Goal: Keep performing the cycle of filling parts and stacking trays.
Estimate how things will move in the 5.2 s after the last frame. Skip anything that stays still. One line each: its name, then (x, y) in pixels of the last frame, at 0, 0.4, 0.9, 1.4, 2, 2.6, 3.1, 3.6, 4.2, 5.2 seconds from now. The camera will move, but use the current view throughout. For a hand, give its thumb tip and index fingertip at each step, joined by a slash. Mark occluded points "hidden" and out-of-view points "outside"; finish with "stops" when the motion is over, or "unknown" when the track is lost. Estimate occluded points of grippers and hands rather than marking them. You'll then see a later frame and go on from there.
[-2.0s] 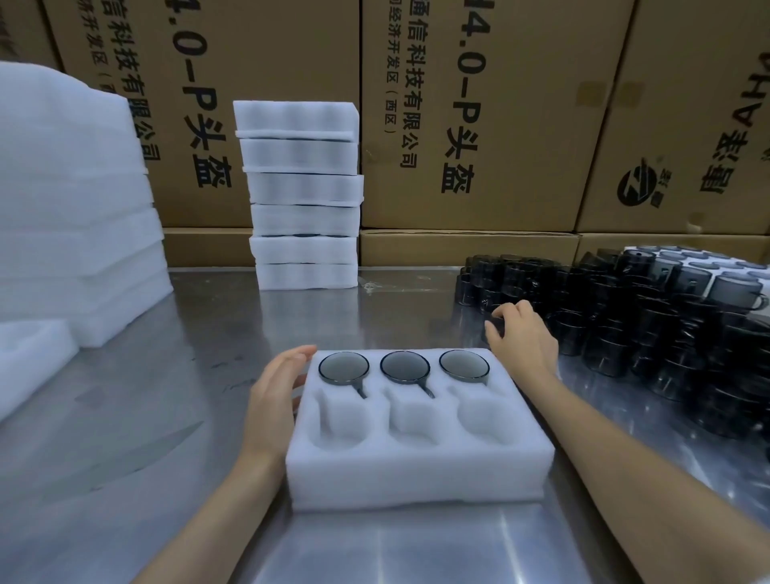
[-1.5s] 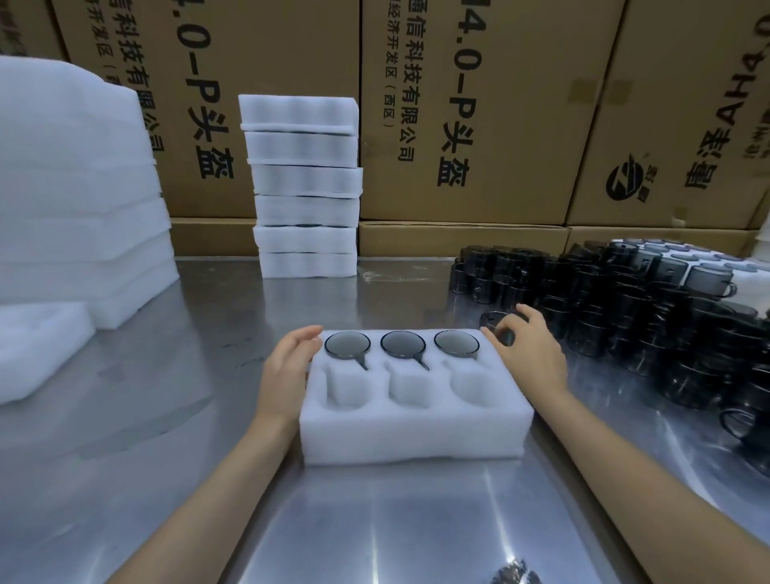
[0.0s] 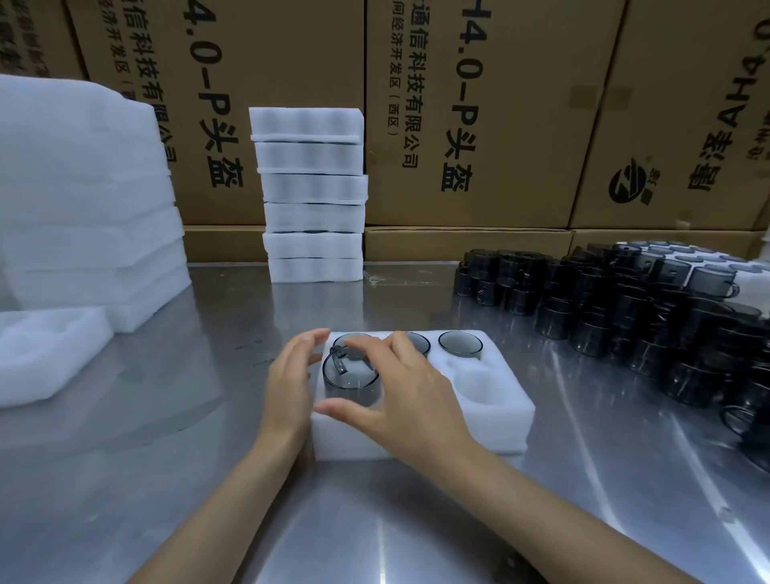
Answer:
white foam tray: (445, 397) (451, 394) (451, 394) (451, 394) (418, 400) (417, 404) (420, 403) (422, 399) (424, 412) (424, 412)
smoky glass cup: hidden hidden hidden hidden (519, 295) (510, 289) (502, 284) (505, 289) (421, 365) (419, 377)
left hand: (308, 342)/(333, 329) (310, 350)/(336, 352) (324, 366)/(336, 389) (306, 360)/(315, 333) (336, 361)/(348, 341) (326, 362)/(335, 347) (324, 364)/(344, 348) (324, 362)/(340, 361) (343, 364)/(349, 335) (391, 412)/(409, 384)
right hand: (311, 407)/(338, 337) (355, 384)/(352, 329) (352, 394)/(350, 347) (458, 298)/(455, 312) (511, 292)/(535, 282) (510, 282)/(521, 280) (500, 289)/(498, 291) (541, 307)/(528, 301) (429, 324)/(412, 332) (423, 344)/(403, 365)

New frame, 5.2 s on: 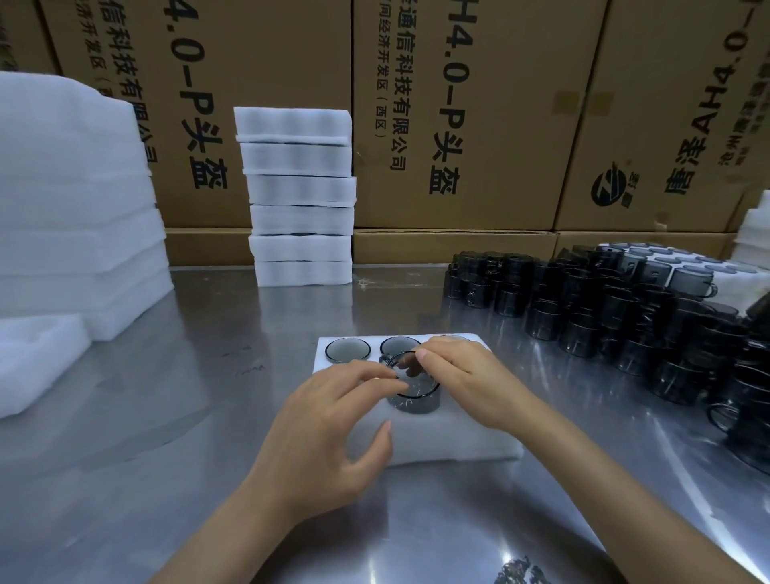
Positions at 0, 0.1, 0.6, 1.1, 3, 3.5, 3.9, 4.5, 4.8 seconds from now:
left hand: (388, 420)/(406, 390) (390, 421)/(408, 387) (394, 430)/(400, 388) (408, 439)/(406, 401) unknown
right hand: (418, 348)/(398, 370) (420, 350)/(407, 374) (417, 391)/(389, 359) (499, 326)/(484, 325) unknown

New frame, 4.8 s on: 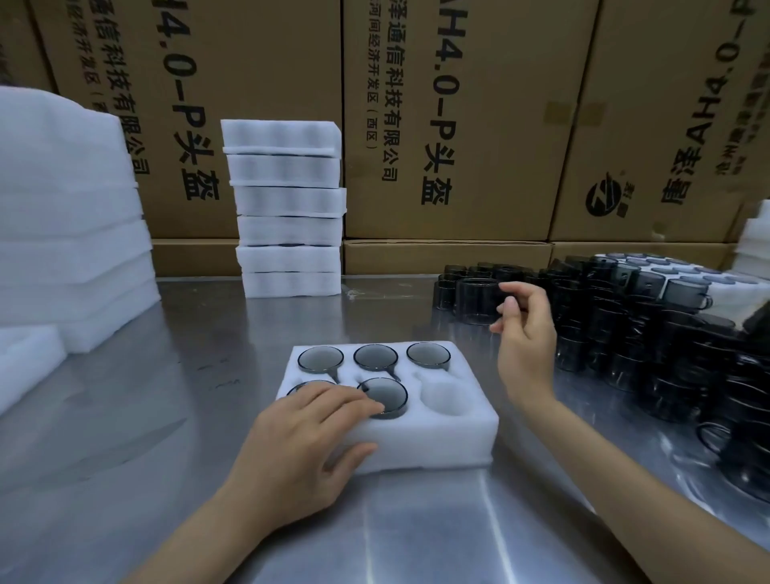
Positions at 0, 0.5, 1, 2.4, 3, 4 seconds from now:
white foam tray: (395, 415) (395, 415) (395, 415) (395, 415) (395, 415) (374, 313)
smoky glass cup: (308, 388) (308, 388) (308, 388) (308, 388) (308, 388) (342, 303)
smoky glass cup: (383, 397) (383, 397) (383, 397) (383, 397) (383, 397) (378, 298)
smoky glass cup: (479, 300) (429, 339) (429, 380) (443, 378) (445, 395) (413, 295)
left hand: (375, 440)/(377, 413) (447, 385)/(389, 305) (467, 418)/(417, 340) (423, 410)/(421, 358) (428, 440)/(422, 397) (342, 335)/(336, 306)
right hand: (512, 300)/(501, 285) (460, 307)/(441, 300) (436, 316)/(409, 319) (439, 393)/(428, 323) (433, 435)/(426, 366) (413, 312)/(431, 293)

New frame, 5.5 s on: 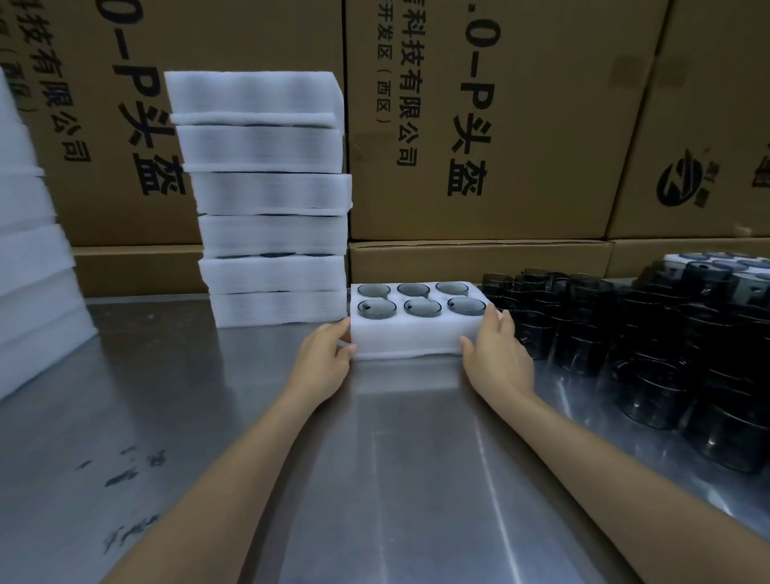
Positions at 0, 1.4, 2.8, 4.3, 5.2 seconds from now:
white foam tray: (416, 321) (407, 296) hidden hidden hidden
white foam tray: outside outside outside outside (304, 382)
smoky glass cup: (377, 308) (369, 284) stops
smoky glass cup: (422, 307) (406, 283) stops
smoky glass cup: (467, 306) (442, 281) (448, 286) stops
left hand: (351, 344)/(356, 321) (383, 342)/(367, 319) (378, 546)/(366, 518) outside (267, 452)/(268, 387)
right hand: (467, 335)/(492, 304) (425, 331)/(429, 308) (411, 521)/(419, 447) outside/(411, 506) (435, 573)/(452, 437)

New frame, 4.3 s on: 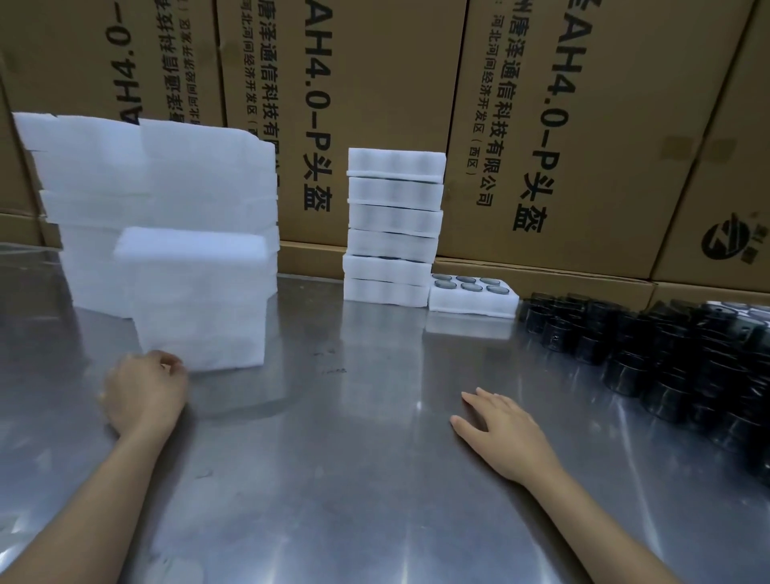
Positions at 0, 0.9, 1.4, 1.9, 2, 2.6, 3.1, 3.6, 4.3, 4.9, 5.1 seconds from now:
white foam tray: (196, 299) (416, 328) (481, 388) (506, 434) (505, 436) (503, 442) stops
smoky glass cup: hidden hidden hidden (631, 370) (631, 370) (626, 370) (594, 380) (581, 379) (456, 370) (445, 369) (438, 372)
left hand: (169, 369)/(168, 368) (408, 333)/(409, 311) (473, 373)/(473, 355) (414, 368)/(409, 351) (414, 378)/(410, 359) (415, 381)/(423, 361) (416, 381)/(428, 371) (418, 380)/(429, 375) (416, 379)/(431, 369) (413, 372)/(432, 367) (402, 361)/(430, 369)
right hand: (452, 413)/(461, 387) (471, 389)/(486, 349) (551, 342)/(532, 346) (599, 391)/(607, 375) (603, 391)/(625, 369) (618, 382)/(631, 362) (586, 366)/(602, 383) (559, 377)/(585, 361) (474, 386)/(434, 353) (435, 378)/(431, 333) (429, 382)/(422, 335)

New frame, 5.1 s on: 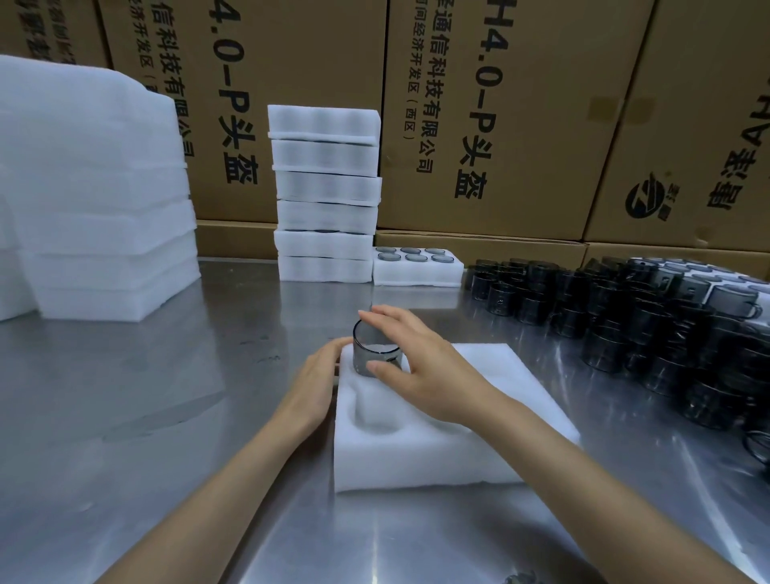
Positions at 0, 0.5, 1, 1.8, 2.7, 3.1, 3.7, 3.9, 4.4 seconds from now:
smoky glass cup: (377, 347) (376, 351) (367, 361) (376, 363) stops
smoky glass cup: hidden hidden hidden (619, 335) (532, 299) (440, 337) (437, 351) (437, 354) (433, 362)
left hand: (339, 340)/(371, 345) (339, 331)/(353, 309) (352, 357)/(372, 369) (350, 346)/(370, 360) (353, 345)/(370, 362) (354, 343)/(373, 364) (357, 346)/(370, 366) (362, 337)/(375, 354) (421, 378)/(442, 351)
right hand: (368, 359)/(357, 308) (380, 360)/(369, 307) (380, 373)/(366, 345) (611, 337)/(628, 311) (520, 272)/(535, 293) (415, 323)/(436, 327) (413, 352)/(432, 351) (423, 343)/(433, 331) (452, 368)/(425, 338)

